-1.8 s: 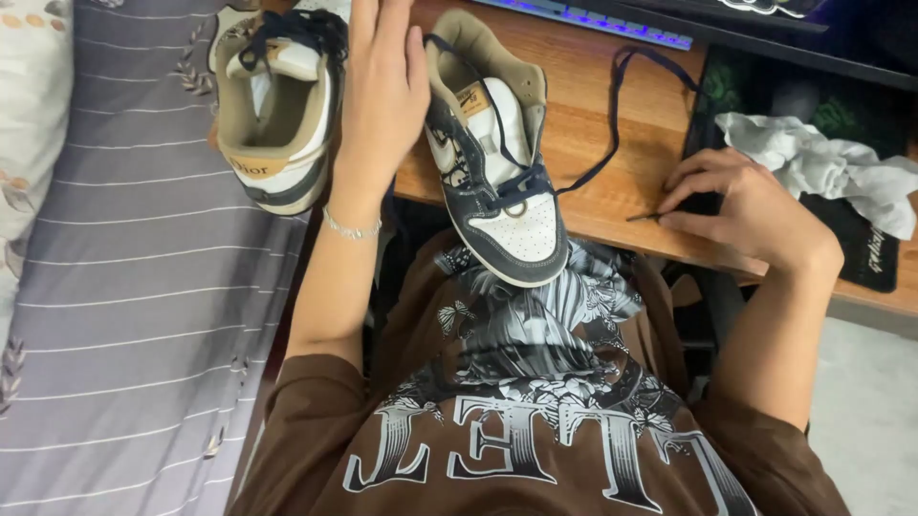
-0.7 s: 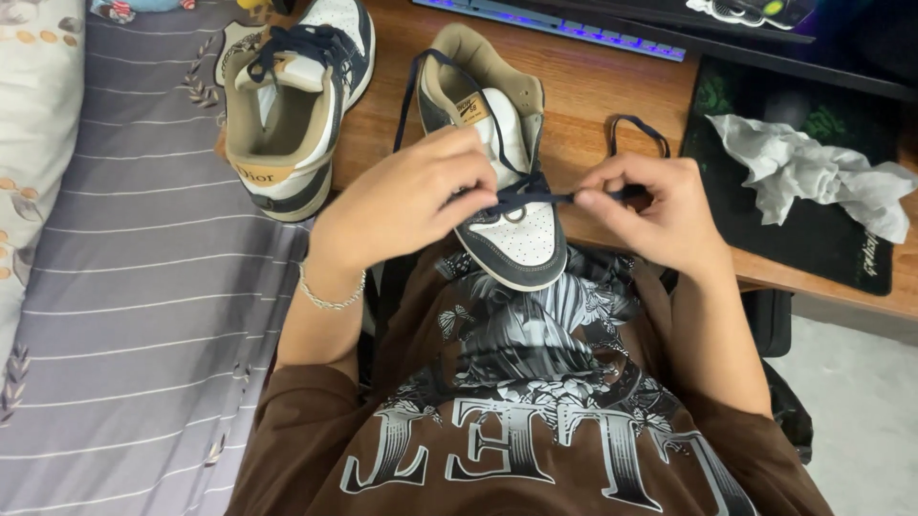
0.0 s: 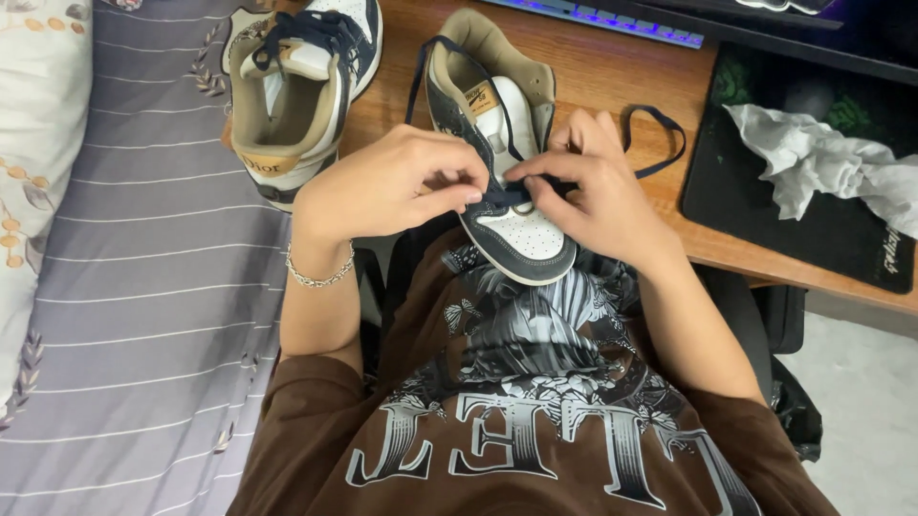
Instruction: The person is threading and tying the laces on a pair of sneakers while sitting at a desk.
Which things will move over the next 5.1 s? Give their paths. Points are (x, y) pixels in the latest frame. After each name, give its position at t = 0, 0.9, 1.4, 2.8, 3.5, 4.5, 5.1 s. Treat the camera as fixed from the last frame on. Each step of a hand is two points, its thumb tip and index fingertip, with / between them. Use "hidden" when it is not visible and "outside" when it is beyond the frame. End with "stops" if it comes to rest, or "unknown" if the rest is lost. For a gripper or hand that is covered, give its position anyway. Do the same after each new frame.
navy shoelace: (514, 189) (504, 193) (506, 195) (501, 193) (496, 192) (491, 192) (497, 198)
left hand: (473, 190)/(482, 196) (482, 199)/(475, 205) (486, 197)/(478, 210) (489, 199)/(491, 167) (485, 209)/(471, 184) (471, 211)/(467, 177) (477, 206)/(467, 190)
right hand: (522, 178)/(513, 175) (508, 190)/(501, 184) (508, 191)/(503, 185) (502, 189)/(499, 182) (492, 183)/(490, 183) (493, 184)/(493, 176) (500, 184)/(491, 174)

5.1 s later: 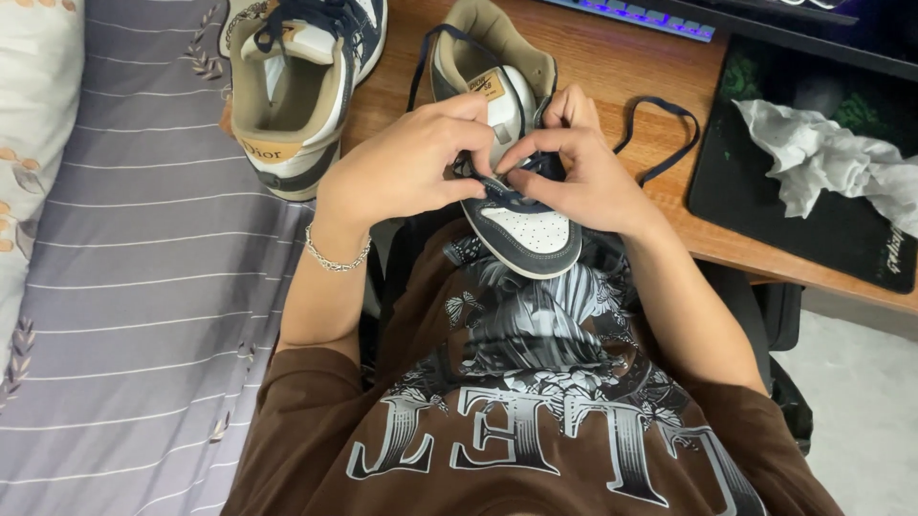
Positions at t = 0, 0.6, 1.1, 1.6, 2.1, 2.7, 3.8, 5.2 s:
navy shoelace: (502, 189) (500, 190) (504, 186) (547, 170) (555, 168) (514, 180) hidden hidden
left hand: (482, 197)/(472, 181) (480, 199)/(476, 181) (493, 204)/(470, 178) (497, 203)/(472, 176) (503, 212)/(472, 176) (512, 206)/(476, 173) (508, 206)/(480, 174) (507, 180)/(499, 174)
right hand: (505, 176)/(497, 165) (497, 176)/(501, 178) (507, 156)/(506, 158) (645, 76)/(643, 86) outside/(910, 12) (520, 178)/(519, 170) unknown

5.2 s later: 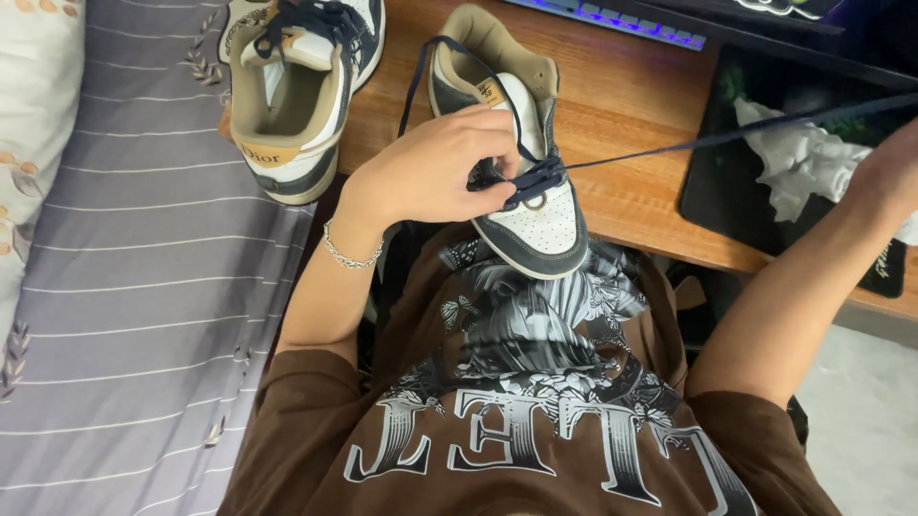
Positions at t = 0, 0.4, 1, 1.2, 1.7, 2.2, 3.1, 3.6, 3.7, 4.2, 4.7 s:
navy shoelace: hidden hidden (559, 177) (560, 182) (558, 173) (555, 172) (583, 183) (587, 175) (584, 174) (605, 181) (586, 170)
left hand: (505, 190)/(498, 183) (535, 157)/(525, 154) (534, 145)/(535, 144) (536, 175)/(534, 163) (525, 154)/(510, 163) (513, 160)/(490, 169) (551, 178)/(528, 176) (551, 152)/(540, 154) (548, 140)/(542, 137) (599, 189)/(587, 137) (584, 143)/(625, 124)

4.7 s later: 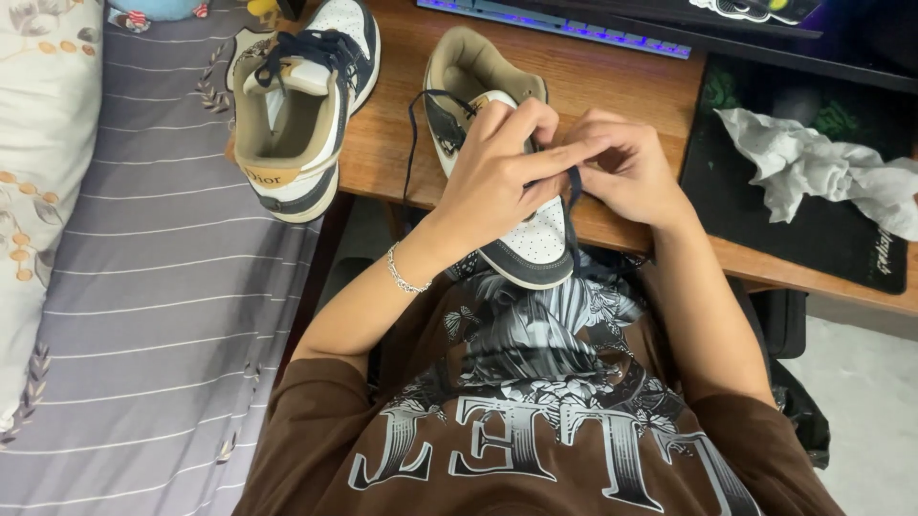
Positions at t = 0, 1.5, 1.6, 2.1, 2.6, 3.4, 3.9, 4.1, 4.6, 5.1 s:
navy shoelace: (574, 181) (560, 180) (561, 180) (561, 184) (558, 182) (558, 181) (535, 180) (526, 166) (529, 181) (541, 184)
left hand: (571, 155)/(606, 135) (531, 176)/(528, 178) (527, 175)/(528, 177) (527, 175)/(524, 166) (536, 152)/(529, 159) (521, 155)/(510, 162) (473, 135)/(460, 147) (347, 89)/(341, 90) (428, 89)/(431, 10) (534, 162)/(524, 156)
right hand: (563, 170)/(563, 163) (560, 162)/(575, 150) (560, 160)/(577, 152) (559, 153)/(576, 146) (549, 162)/(566, 157) (543, 162)/(528, 116) (575, 152)/(537, 135) (580, 146)/(541, 134) (591, 138)/(540, 138) (593, 142)/(543, 131)

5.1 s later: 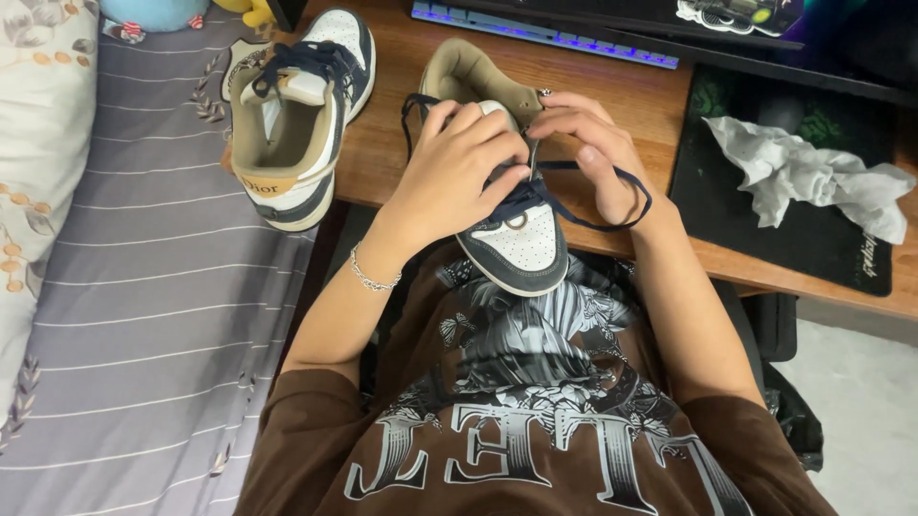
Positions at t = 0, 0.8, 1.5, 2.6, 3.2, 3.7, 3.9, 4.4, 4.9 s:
navy shoelace: (534, 189) (505, 168) (495, 177) (530, 183) (519, 185) (488, 206) (501, 189) (496, 165) (501, 168)
left hand: (526, 168)/(516, 162) (233, 13)/(235, 31) (354, 82)/(335, 38) (487, 156)/(462, 168) (475, 171)/(458, 182) (450, 221)/(428, 236) (421, 241)/(415, 263) (275, 207)/(319, 243) (168, 179)/(226, 223)
right hand: (583, 148)/(535, 137) (540, 175)/(532, 147) (508, 156)/(500, 103) (812, 51)/(812, 56) (548, 162)/(541, 165) (508, 207)/(509, 219) (587, 129)/(603, 170) (619, 118)/(623, 164) (700, 145)/(679, 189)

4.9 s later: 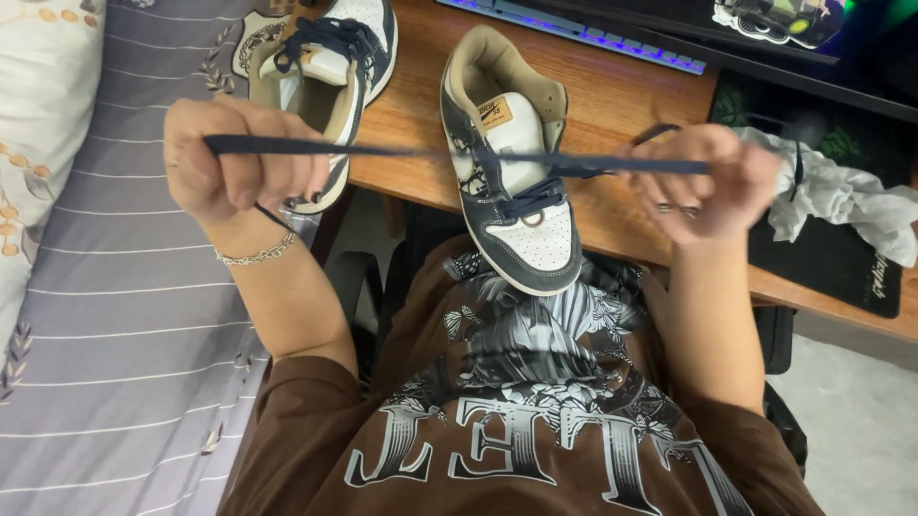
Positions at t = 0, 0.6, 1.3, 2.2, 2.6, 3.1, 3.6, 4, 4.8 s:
navy shoelace: (536, 163) (546, 166) (501, 194) (496, 192) (498, 189) (499, 190) (502, 190) stops
left hand: (193, 152)/(246, 201) (354, 174)/(379, 215) (461, 188)/(473, 186) (467, 185)/(470, 210) (461, 186)/(466, 211) (484, 213)/(482, 219) (481, 176)/(483, 198) (495, 186)/(495, 186) (473, 177)/(511, 172)
right hand: (741, 153)/(712, 197) (800, 90)/(773, 154) (508, 177)/(518, 172) (501, 186)/(500, 176) (500, 185)/(502, 175) (502, 181)/(501, 176) (508, 178)/(499, 174) (510, 182)/(501, 169) (517, 168)/(516, 165)

